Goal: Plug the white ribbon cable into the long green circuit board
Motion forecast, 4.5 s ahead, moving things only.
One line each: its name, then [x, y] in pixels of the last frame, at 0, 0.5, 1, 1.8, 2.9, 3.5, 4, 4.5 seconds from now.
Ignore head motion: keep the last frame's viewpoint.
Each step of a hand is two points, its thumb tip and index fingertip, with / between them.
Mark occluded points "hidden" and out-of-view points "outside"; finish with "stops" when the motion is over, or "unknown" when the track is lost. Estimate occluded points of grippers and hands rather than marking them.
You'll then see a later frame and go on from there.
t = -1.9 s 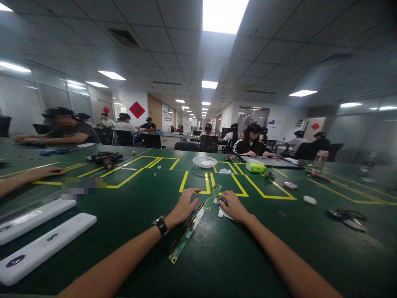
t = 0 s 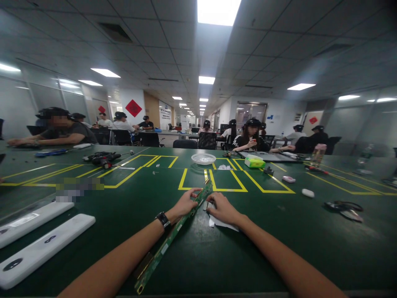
long green circuit board: [181, 223] [185, 222] [187, 221] [190, 224] [213, 197] [205, 209] [203, 209] [200, 214]
white ribbon cable: [216, 221] [217, 227] [213, 226] [219, 225] [234, 204] [224, 205] [224, 205] [222, 208]
left hand: [197, 205]/[202, 190] [201, 193]/[203, 194] [200, 191]/[202, 198] [204, 196]/[210, 198] [195, 189]/[199, 187] [195, 189]/[199, 188] [199, 196]/[202, 191] [202, 200]/[205, 196]
right hand: [208, 209]/[207, 203] [205, 201]/[208, 206] [205, 199]/[207, 204] [205, 201]/[208, 206] [231, 190]/[234, 192] [221, 197]/[221, 192] [221, 197]/[222, 195] [219, 199]/[218, 197]

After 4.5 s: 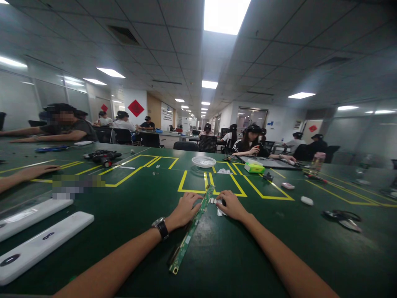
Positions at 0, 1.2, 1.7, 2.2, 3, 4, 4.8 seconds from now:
long green circuit board: [198, 217] [182, 224] [183, 222] [182, 223] [183, 225] [203, 206] [202, 208]
white ribbon cable: [221, 212] [211, 220] [213, 227] [212, 228] [212, 228] [227, 212] [221, 207]
left hand: [202, 204]/[205, 200] [197, 207]/[200, 192] [199, 200]/[202, 193] [201, 194]/[200, 201] [200, 194]/[199, 202] [194, 189]/[196, 190] [195, 191]/[197, 190]
right hand: [218, 203]/[218, 200] [207, 211]/[206, 206] [208, 205]/[211, 207] [204, 205]/[207, 212] [204, 204]/[206, 212] [222, 193]/[223, 200] [219, 201]/[218, 199]

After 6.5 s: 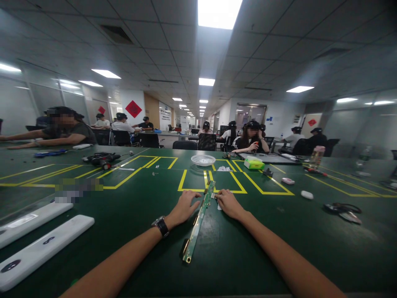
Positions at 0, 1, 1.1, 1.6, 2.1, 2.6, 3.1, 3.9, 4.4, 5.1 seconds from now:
long green circuit board: [202, 214] [203, 221] [203, 214] [200, 218] [200, 213] [201, 216] [198, 220] [184, 223] stops
white ribbon cable: [220, 207] [218, 211] [219, 208] [218, 211] [217, 208] [219, 209] [216, 213] [219, 219] [217, 225] [212, 226]
left hand: [199, 201]/[202, 197] [200, 203]/[202, 199] [200, 202]/[202, 198] [200, 203]/[202, 198] [200, 204]/[203, 198] [200, 204]/[203, 198] [205, 210]/[205, 208] [198, 205]/[202, 191] [201, 193]/[203, 197] [200, 192]/[203, 198]
right hand: [217, 199]/[213, 198] [214, 203]/[209, 201] [216, 200]/[213, 198] [215, 203]/[212, 197] [216, 199]/[214, 197] [216, 200]/[214, 198] [216, 204]/[214, 199] [212, 207]/[211, 201] [205, 200]/[206, 209] [204, 201]/[207, 210]

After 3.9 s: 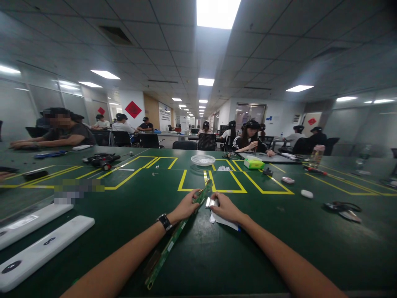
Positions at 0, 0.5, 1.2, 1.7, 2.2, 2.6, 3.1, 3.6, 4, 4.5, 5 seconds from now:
long green circuit board: [184, 223] [185, 223] [185, 223] [186, 223] [187, 224] [190, 225] [198, 222] [208, 207] [204, 212] [204, 215] [198, 220]
white ribbon cable: [220, 219] [217, 224] [212, 226] [213, 226] [216, 225] [220, 226] [223, 219] [228, 207] [223, 207] [223, 208] [220, 213]
left hand: [199, 205]/[202, 191] [201, 193]/[203, 197] [201, 193]/[204, 198] [200, 193]/[202, 198] [202, 195]/[204, 201] [204, 198]/[207, 205] [202, 195]/[205, 204] [196, 193]/[199, 194] [197, 193]/[199, 191] [198, 197]/[200, 193] [204, 205]/[207, 199]
right hand: [213, 207]/[211, 201] [205, 200]/[206, 209] [204, 201]/[207, 210] [204, 201]/[207, 210] [204, 202]/[207, 209] [205, 203]/[208, 209] [210, 198]/[212, 205] [226, 195]/[228, 196] [220, 197]/[221, 198] [220, 198]/[220, 199] [215, 201]/[215, 200]

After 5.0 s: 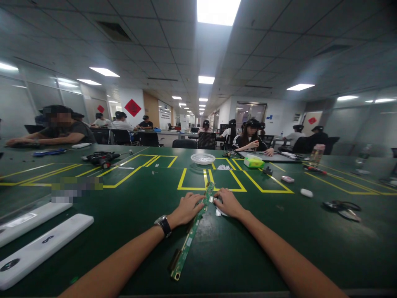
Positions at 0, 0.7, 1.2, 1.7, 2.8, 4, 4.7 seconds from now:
long green circuit board: [198, 219] [182, 223] [183, 219] [184, 222] [185, 222] [187, 223] [190, 222]
white ribbon cable: [220, 212] [215, 218] [219, 223] [211, 227] [211, 226] [218, 225] [219, 226]
left hand: [203, 203]/[207, 197] [197, 204]/[202, 191] [199, 199]/[202, 193] [198, 194]/[201, 195] [200, 194]/[203, 195] [202, 196]/[206, 196] [203, 196]/[208, 196]
right hand: [215, 200]/[215, 198] [208, 206]/[206, 203] [208, 204]/[211, 204] [205, 201]/[208, 210] [205, 201]/[209, 210] stops

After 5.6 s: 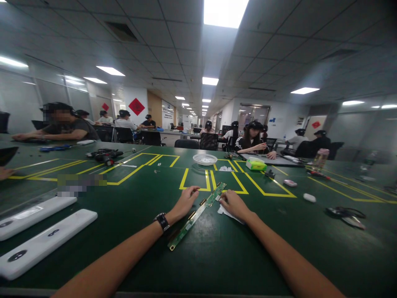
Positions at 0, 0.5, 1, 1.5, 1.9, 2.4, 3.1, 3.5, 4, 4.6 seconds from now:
long green circuit board: [202, 209] [200, 213] [202, 211] [195, 216] [198, 220] [194, 225] [185, 224] [184, 219] stops
white ribbon cable: [225, 212] [225, 212] [224, 210] [222, 217] [221, 217] [216, 223] [216, 223] [202, 225] [210, 228] [211, 225]
left hand: [199, 192]/[201, 189] [199, 193]/[202, 189] [200, 197]/[203, 193] [205, 208]/[209, 201] [206, 207]/[204, 208] [202, 207]/[203, 195] [200, 201]/[202, 191] [199, 194]/[201, 190] [200, 188]/[201, 196] [200, 188]/[203, 197]
right hand: [221, 200]/[222, 200] [220, 199]/[220, 199] [220, 198]/[220, 198] [215, 204]/[214, 202] [215, 204]/[213, 202] [209, 211]/[206, 207] [209, 212]/[209, 207] [207, 203]/[211, 206] [207, 202]/[208, 210] [207, 199]/[210, 206]

